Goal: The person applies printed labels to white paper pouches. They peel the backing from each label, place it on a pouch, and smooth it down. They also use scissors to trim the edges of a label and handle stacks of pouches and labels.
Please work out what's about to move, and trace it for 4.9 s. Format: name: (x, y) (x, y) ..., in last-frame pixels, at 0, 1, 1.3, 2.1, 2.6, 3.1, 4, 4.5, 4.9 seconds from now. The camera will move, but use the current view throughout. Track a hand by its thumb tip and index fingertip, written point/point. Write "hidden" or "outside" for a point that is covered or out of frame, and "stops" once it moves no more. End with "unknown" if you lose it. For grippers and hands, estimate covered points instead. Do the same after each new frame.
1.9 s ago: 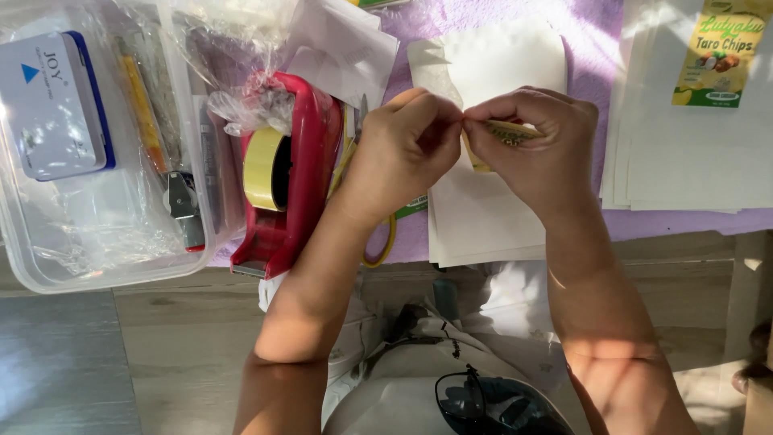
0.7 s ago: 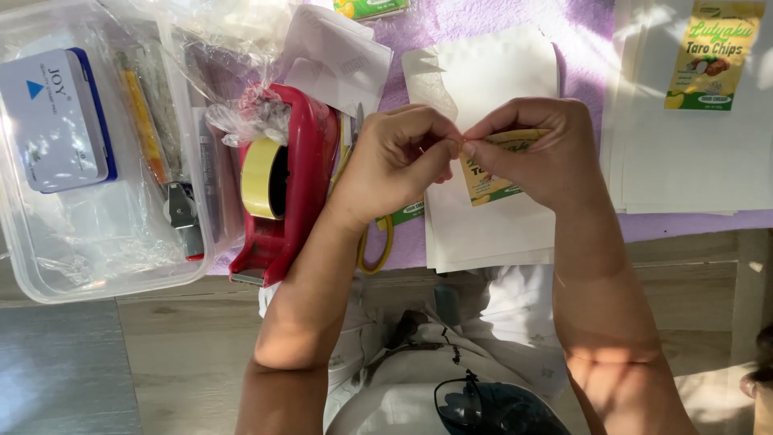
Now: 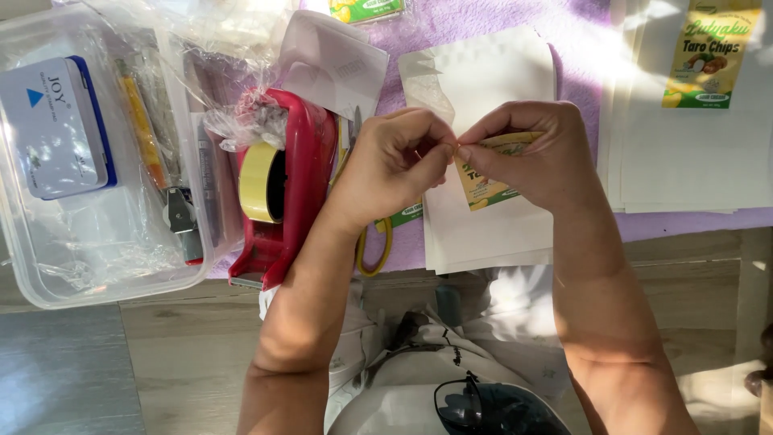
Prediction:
yellow Taro Chips label: (496, 169) (499, 168) (498, 169) (499, 170) (495, 168) (455, 136) (455, 102) (484, 82) (479, 102)
white label backing paper: hidden hidden hidden hidden hidden hidden (439, 74) (455, 77) hidden
left hand: (444, 147)/(453, 153) (451, 149)/(456, 151) (451, 152)/(457, 153) (457, 153)/(459, 163) (450, 153)/(454, 160) (439, 140)/(437, 152) (443, 118)/(434, 120) (438, 110)/(444, 83) (446, 113)/(455, 91)
right hand: (467, 157)/(466, 146) (472, 154)/(471, 143) (473, 156)/(469, 144) (464, 153)/(469, 146) (461, 152)/(468, 147) (465, 125)/(541, 45) (462, 123)/(468, 115) (497, 110)/(493, 85) (492, 128)/(518, 65)

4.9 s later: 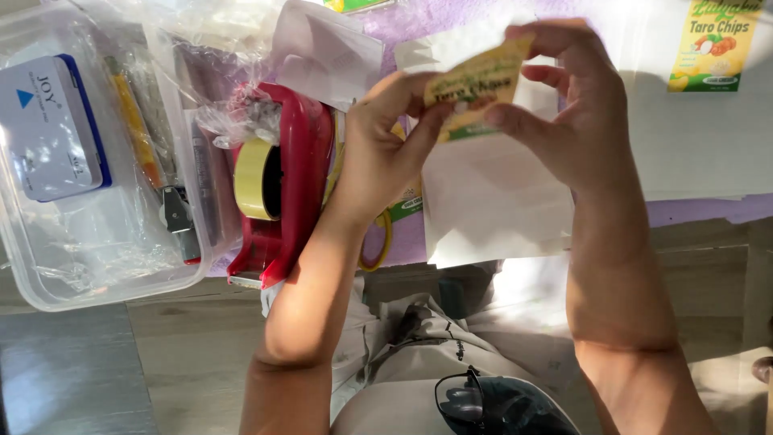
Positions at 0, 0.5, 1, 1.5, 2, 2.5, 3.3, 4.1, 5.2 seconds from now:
yellow Taro Chips label: (476, 92) (486, 115) (482, 101) stops
left hand: (442, 104)/(450, 81) (468, 117)/(459, 130) (456, 115)/(440, 112) (451, 134)/(470, 108) (456, 140)/(473, 106) (458, 142)/(470, 107) (460, 146)/(471, 107) (460, 145)/(471, 102) (452, 149)/(463, 105)
right hand: (489, 119)/(515, 52) (482, 108)/(486, 103) (492, 114)/(527, 65) (503, 117)/(530, 60) (503, 120)/(503, 89) (495, 116)/(504, 91) (501, 123)/(505, 90) (495, 117)/(504, 88) (500, 115)/(497, 89)

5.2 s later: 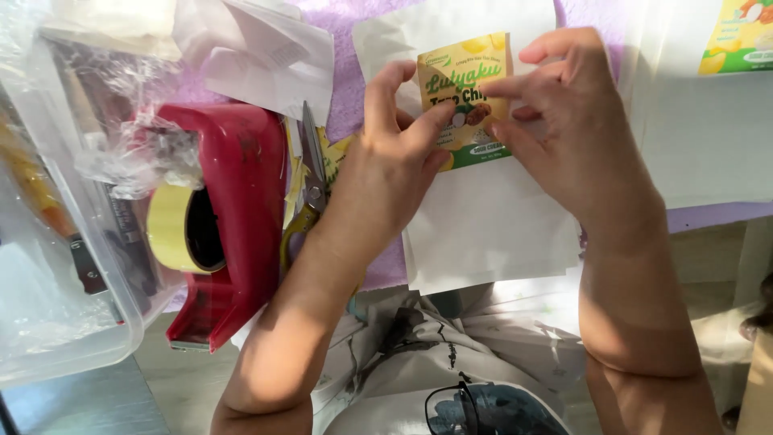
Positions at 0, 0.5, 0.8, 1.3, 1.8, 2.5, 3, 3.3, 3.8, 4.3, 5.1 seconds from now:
left hand: (432, 156)/(443, 107) (435, 157)/(464, 105) (435, 153)/(463, 104) (430, 159)/(465, 106) (429, 151)/(450, 136) (446, 140)/(445, 123) (473, 176)/(452, 205) (439, 297)/(453, 287) (234, 102)/(242, 134) (348, 204)/(356, 205) (445, 241)/(431, 194)
right hand: (489, 120)/(484, 88) (480, 120)/(461, 81) (482, 114)/(453, 67) (479, 116)/(492, 39) (481, 97)/(444, 58) (488, 61)/(463, 73) (477, 65)/(455, 69) (436, 105)/(457, 69) (432, 194)/(442, 83) (511, 175)/(574, 94) (520, 184)/(565, 118)

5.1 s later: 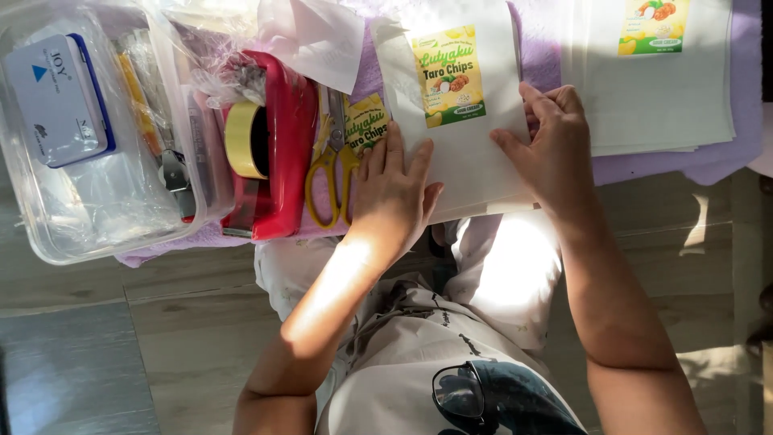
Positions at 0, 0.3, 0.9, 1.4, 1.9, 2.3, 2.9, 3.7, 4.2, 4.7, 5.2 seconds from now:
yellow Taro Chips label: (448, 76) (448, 76) (448, 76) (448, 76) (448, 76) (451, 75) (654, 13) (644, 24) stops
white paper pouch: (459, 111) (459, 111) (459, 111) (459, 111) (459, 110) (459, 107) (644, 54) (621, 82) stops
stack of white paper pouches: (461, 118) (461, 118) (461, 118) (461, 118) (461, 118) (461, 118) (461, 118) (471, 106) (521, 98) (544, 98) (458, 88)
yellow Taro Chips label: (365, 133) (365, 133) (365, 133) (365, 133) (365, 133) (365, 133) (365, 133) (367, 136) (367, 133) (396, 134) (396, 139)
left hand: (438, 183)/(426, 142) (438, 183)/(421, 145) (439, 185)/(420, 145) (436, 181)/(419, 144) (445, 183)/(429, 139) (443, 182)/(424, 135) (384, 176)/(383, 150) (397, 174)/(383, 145) (401, 164)/(392, 156) (412, 174)/(406, 175) (382, 125)/(333, 66)
right hand: (495, 135)/(524, 80) (490, 123)/(467, 81) (485, 107)/(482, 66) (518, 121)/(523, 79) (521, 121)/(531, 87) (516, 128)/(534, 79) (711, 60)/(714, 67) (508, 113)/(536, 53) (561, 105)/(599, 43) (580, 111)/(615, 49) (496, 127)/(543, 48)

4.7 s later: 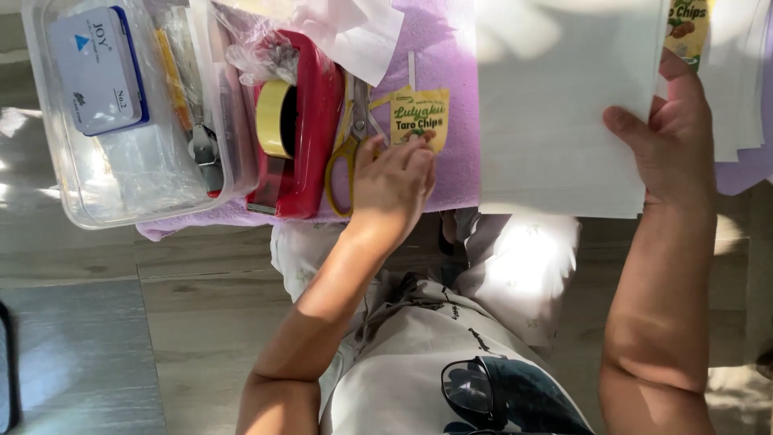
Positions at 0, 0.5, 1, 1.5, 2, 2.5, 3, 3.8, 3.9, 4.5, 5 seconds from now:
stack of white paper pouches: (568, 97) (483, 81) (172, 130) (131, 121) (130, 123) (120, 109) stops
white paper pouch: hidden hidden hidden hidden hidden (80, 100) (470, 81) (521, 79) (510, 81) (490, 91) (490, 91)
yellow Taro Chips label: (418, 126) (417, 131) (416, 136) (416, 136) (416, 136) (416, 136) (421, 133) (430, 128) (415, 116) (449, 80) (482, 17)
left hand: (431, 166)/(424, 167) (408, 114)/(364, 52) (91, 154)/(17, 105) (48, 139)/(51, 127) (41, 99)/(23, 70) (50, 91)/outside (327, 125)/(304, 56) (416, 104)/(419, 91) (396, 86)/(399, 74) (417, 59)/(414, 46) (439, 17)/(436, 6)
right hand: (605, 111)/(644, 50) (522, 120)/(574, 44) (264, 176)/(239, 51) (162, 191)/(170, 104) (159, 185)/(166, 101) (117, 203)/(82, 111) (529, 45)/outside (573, 73)/(575, 23) (561, 80)/(560, 33) (533, 47)/(530, 15) outside

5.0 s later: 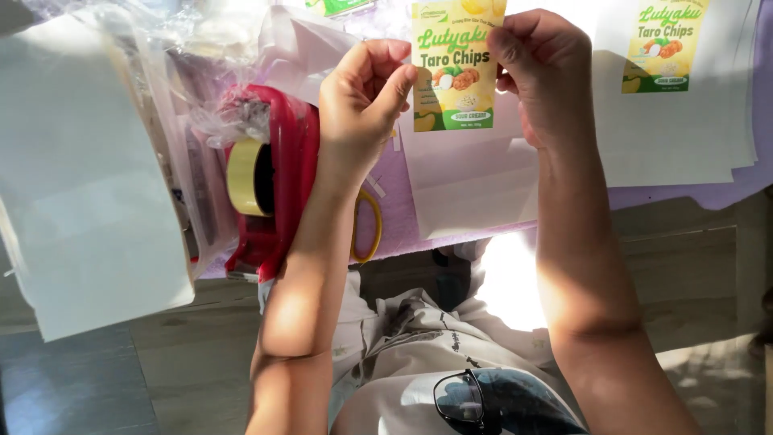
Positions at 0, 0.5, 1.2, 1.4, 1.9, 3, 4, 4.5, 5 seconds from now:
yellow Taro Chips label: (457, 65) (419, 39) (424, 39) (425, 44) (429, 48) outside (434, 76) (470, 115) (474, 118)
left hand: (412, 69)/(409, 57) (380, 54)/(381, 45) (371, 56)/(385, 43) (382, 60)/(387, 46) (386, 62)/(392, 50) (388, 61)/(395, 37) (390, 60)/(398, 41) (426, 85)/(431, 88) (429, 91)/(433, 101)
right hand: (489, 34)/(496, 41) (481, 40)/(474, 29) (477, 47)/(473, 29) (477, 50)/(470, 29) (484, 50)/(479, 32) (537, 16)/outside (478, 90)/(467, 65) (444, 76)/(456, 67) (442, 88)/(453, 84)

